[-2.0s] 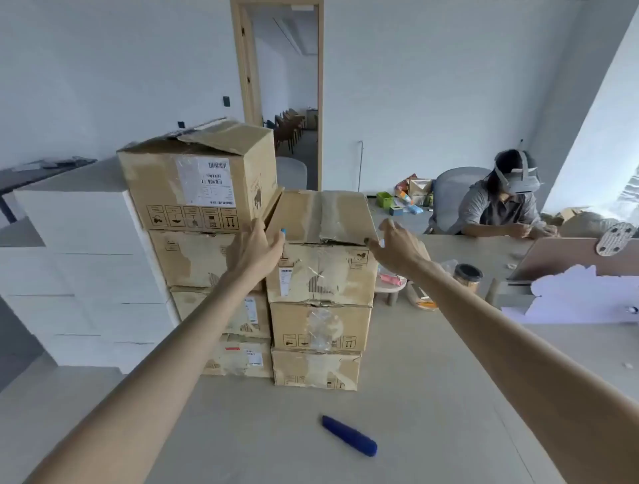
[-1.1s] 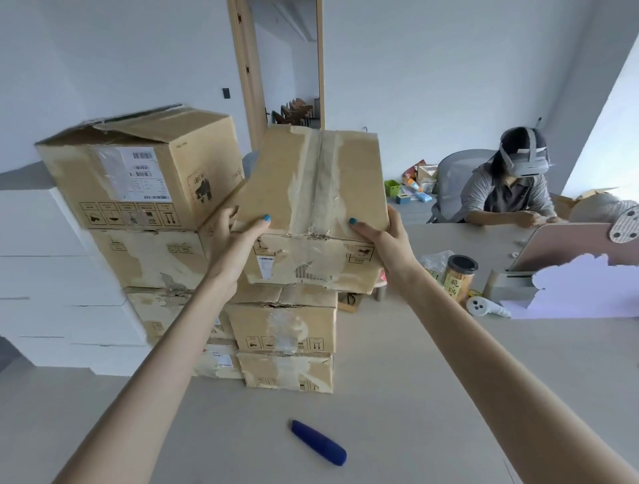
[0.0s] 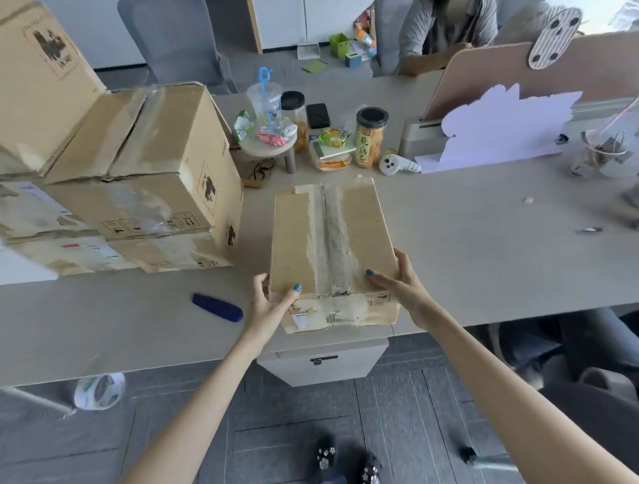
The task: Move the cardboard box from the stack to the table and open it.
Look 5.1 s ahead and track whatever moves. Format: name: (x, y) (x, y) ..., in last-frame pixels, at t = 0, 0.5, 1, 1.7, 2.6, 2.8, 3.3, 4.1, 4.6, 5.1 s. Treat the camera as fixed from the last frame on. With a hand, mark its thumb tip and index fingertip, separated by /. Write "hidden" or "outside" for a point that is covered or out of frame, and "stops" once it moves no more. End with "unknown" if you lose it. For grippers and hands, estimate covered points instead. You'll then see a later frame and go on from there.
brown cardboard box with worn tape: (332, 251) (330, 258) (336, 256) (329, 246) (319, 230) (319, 231) (318, 229) (320, 239) (323, 243) (322, 250)
left hand: (300, 290)/(276, 275) (310, 317)/(297, 265) (299, 307)/(301, 258) (273, 297)/(258, 281) (281, 249)/(276, 230) (301, 248)/(300, 227) (289, 221)/(291, 224) (305, 300)/(308, 273) (302, 299)/(303, 269) (307, 248)/(306, 222)
right hand: (368, 276)/(383, 248) (362, 312)/(373, 251) (403, 270)/(382, 240) (393, 275)/(396, 259) (372, 240)/(367, 218) (342, 242)/(345, 223) (349, 211)/(349, 216) (350, 286)/(349, 274) (347, 283)/(346, 272) (343, 237)/(340, 224)

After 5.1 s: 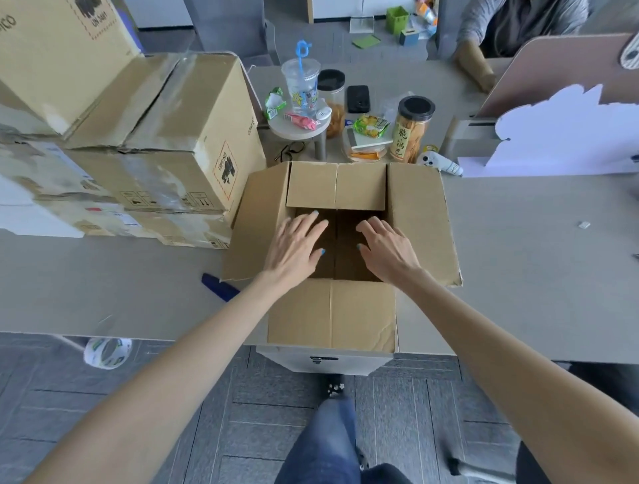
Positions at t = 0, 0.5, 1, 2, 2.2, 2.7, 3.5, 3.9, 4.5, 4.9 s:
brown cardboard box with worn tape: (335, 251) (336, 252) (337, 246) (342, 267) (343, 263) (350, 234) stops
left hand: (319, 248)/(322, 219) (325, 218)/(331, 175) (320, 187)/(330, 171) (320, 194)/(319, 177) (315, 189)/(319, 166) (276, 209)/(283, 188) outside/(10, 329) outside outside outside
right hand: (359, 242)/(359, 226) (363, 217)/(353, 172) (366, 183)/(364, 175) (362, 194)/(364, 179) (365, 193)/(364, 171) (323, 213)/(326, 194) (35, 365)/(57, 328) outside outside outside

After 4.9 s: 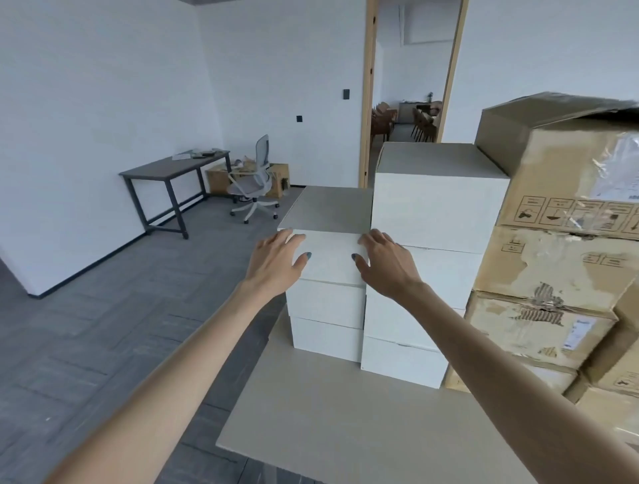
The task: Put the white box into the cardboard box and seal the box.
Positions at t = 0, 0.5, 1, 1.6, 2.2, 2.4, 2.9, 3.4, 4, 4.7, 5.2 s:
white box: (327, 237) (316, 230) (302, 224) (295, 221) (229, 254) (189, 333) outside hidden hidden hidden outside
left hand: (306, 250)/(302, 232) (292, 247)/(301, 221) (281, 216)/(277, 197) (282, 224)/(280, 212) (220, 272)/(221, 245) (189, 341)/(190, 304) outside outside outside outside outside
right hand: (356, 251)/(362, 240) (347, 250)/(351, 238) (335, 218)/(358, 227) (321, 223)/(345, 224) (284, 282)/(301, 262) (267, 362)/(289, 329) outside unknown

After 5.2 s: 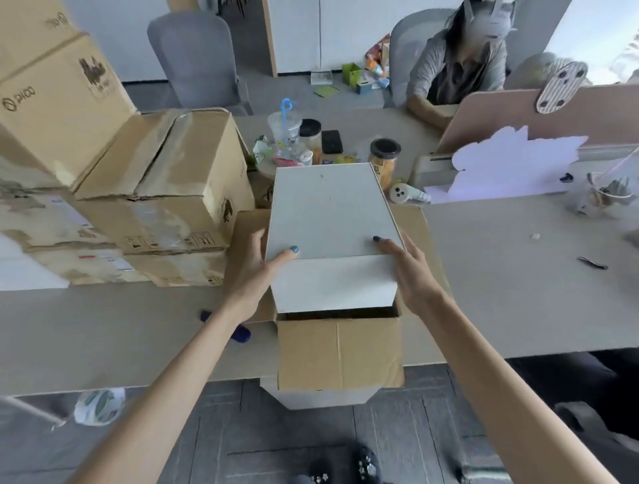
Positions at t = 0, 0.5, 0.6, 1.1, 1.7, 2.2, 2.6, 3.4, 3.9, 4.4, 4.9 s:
brown cardboard box with worn tape: (337, 324) (337, 324) (337, 324) (337, 324) (337, 324) (336, 279) (336, 271) (333, 270) (336, 267) (336, 259) (336, 268)
white box: (332, 237) (339, 248) (339, 250) (338, 258) (333, 228) stops
left hand: (297, 249)/(280, 228) (309, 262)/(291, 247) (310, 270)/(291, 253) (313, 300)/(308, 276) (275, 332)/(302, 308) (261, 351)/(303, 324) (296, 307)/(269, 270) (311, 271)/(306, 248) (305, 216)/(300, 199) (295, 192)/(284, 188) (286, 223)/(289, 209)
right hand: (378, 240)/(376, 226) (377, 258)/(376, 244) (374, 265)/(375, 251) (359, 301)/(368, 268) (402, 316)/(378, 292) (421, 334)/(388, 311) (392, 302)/(403, 272) (369, 255)/(364, 240) (359, 209)/(367, 194) (373, 190)/(371, 200) (370, 213)/(378, 208)

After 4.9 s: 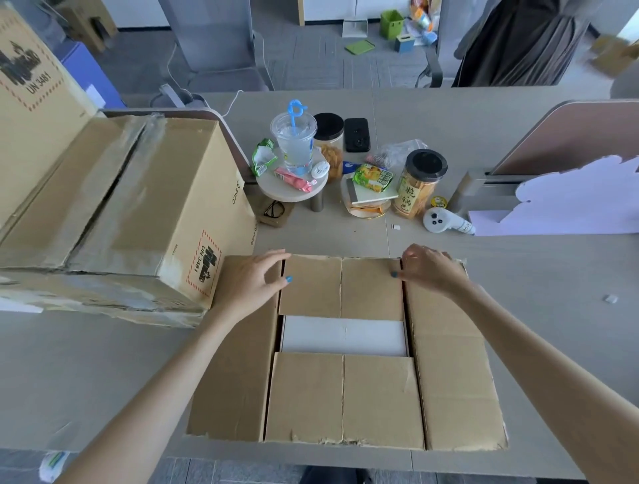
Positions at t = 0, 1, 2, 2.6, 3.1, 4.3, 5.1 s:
brown cardboard box with worn tape: (343, 344) (317, 351) (343, 349) (345, 341) (349, 324) stops
blue utility knife: (197, 380) (197, 380) (197, 380) (197, 380) (197, 380) (183, 386) (107, 400)
roll of clear tape: (54, 466) (54, 466) (54, 466) (54, 466) (54, 466) (54, 466) (50, 483)
left hand: (285, 279)/(290, 258) (270, 247)/(273, 250) (322, 289)/(324, 273) (325, 297)/(324, 267) (294, 338)/(295, 314) (59, 465)/(61, 450) (50, 451)/(44, 455)
right hand: (396, 272)/(407, 262) (342, 246)/(355, 238) (363, 301)/(359, 279) (351, 300)/(362, 270) (335, 331)/(333, 302) (193, 407)/(190, 383) (108, 413)/(105, 404)

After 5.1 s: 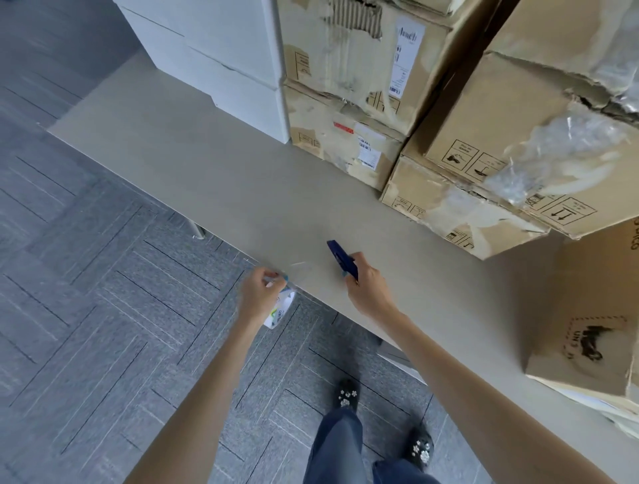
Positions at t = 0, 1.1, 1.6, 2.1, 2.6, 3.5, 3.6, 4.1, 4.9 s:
brown cardboard box with worn tape: (594, 319) (594, 319) (594, 319) (594, 319) (632, 333) outside outside outside outside
blue utility knife: (343, 260) (442, 252) outside outside outside outside outside outside outside
roll of clear tape: (279, 304) (352, 292) (552, 306) outside outside outside outside outside outside
left hand: (284, 277)/(278, 278) (370, 282)/(377, 266) (616, 332)/(576, 298) outside outside outside outside outside outside
right hand: (351, 274)/(346, 263) (414, 267)/(418, 263) outside outside outside outside outside outside outside

